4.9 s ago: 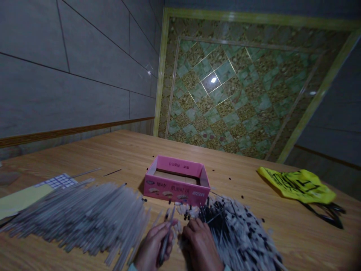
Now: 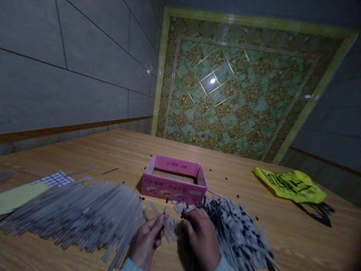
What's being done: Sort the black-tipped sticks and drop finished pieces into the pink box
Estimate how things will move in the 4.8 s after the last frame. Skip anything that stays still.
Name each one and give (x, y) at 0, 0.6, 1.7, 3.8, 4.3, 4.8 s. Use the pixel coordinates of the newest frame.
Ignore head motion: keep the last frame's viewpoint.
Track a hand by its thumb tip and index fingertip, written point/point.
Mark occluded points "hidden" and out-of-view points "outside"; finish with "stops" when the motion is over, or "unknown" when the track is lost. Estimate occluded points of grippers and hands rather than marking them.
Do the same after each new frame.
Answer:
translucent pen barrel: (159, 215) (161, 218) (161, 217) (163, 221) stops
right hand: (187, 223)/(184, 224) (190, 230)/(188, 230) (188, 236)/(183, 239) unknown

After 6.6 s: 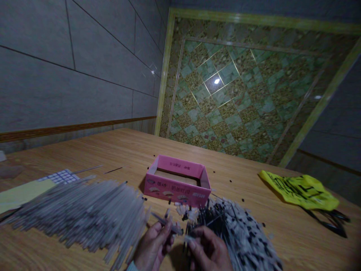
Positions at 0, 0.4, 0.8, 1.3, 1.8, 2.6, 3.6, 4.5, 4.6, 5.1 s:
translucent pen barrel: (167, 224) (167, 225) (166, 226) (166, 227) (166, 226) (185, 249) (183, 253) (169, 225) (167, 223) (164, 221)
small translucent pen tip: (189, 239) (188, 238) (187, 238) (189, 239) (191, 239) (203, 231) (198, 239) hidden hidden hidden
left hand: (175, 223)/(174, 226) (174, 224)/(173, 226) (174, 223)/(172, 226) (174, 225)/(169, 227) (172, 222)/(171, 226) (183, 248)/(188, 267) (182, 252)/(187, 269) (172, 224)/(175, 227) (171, 223)/(174, 226) (171, 222)/(171, 222)
right hand: (189, 242)/(189, 241) (189, 240)/(189, 241) (190, 241)/(189, 242) (190, 241)/(188, 243) (196, 237)/(196, 239) (207, 225)/(205, 230) (199, 228)/(202, 238) (187, 232)/(183, 230) (187, 231)/(185, 229) (191, 240)/(188, 231)

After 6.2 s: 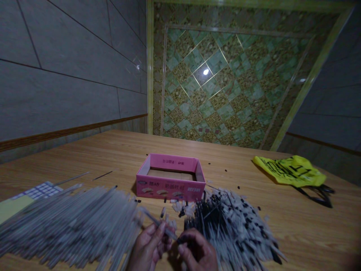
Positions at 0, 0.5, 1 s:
right hand: (181, 245)/(180, 244) (184, 242)/(182, 242) (185, 238)/(183, 242)

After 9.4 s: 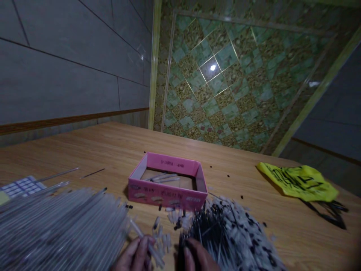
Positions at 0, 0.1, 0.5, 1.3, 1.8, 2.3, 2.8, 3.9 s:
translucent pen barrel: hidden hidden (147, 241) (146, 239) (138, 238) (141, 240) (158, 256) (150, 246)
thin black pen refill: hidden hidden hidden (185, 248) outside outside (171, 270) hidden

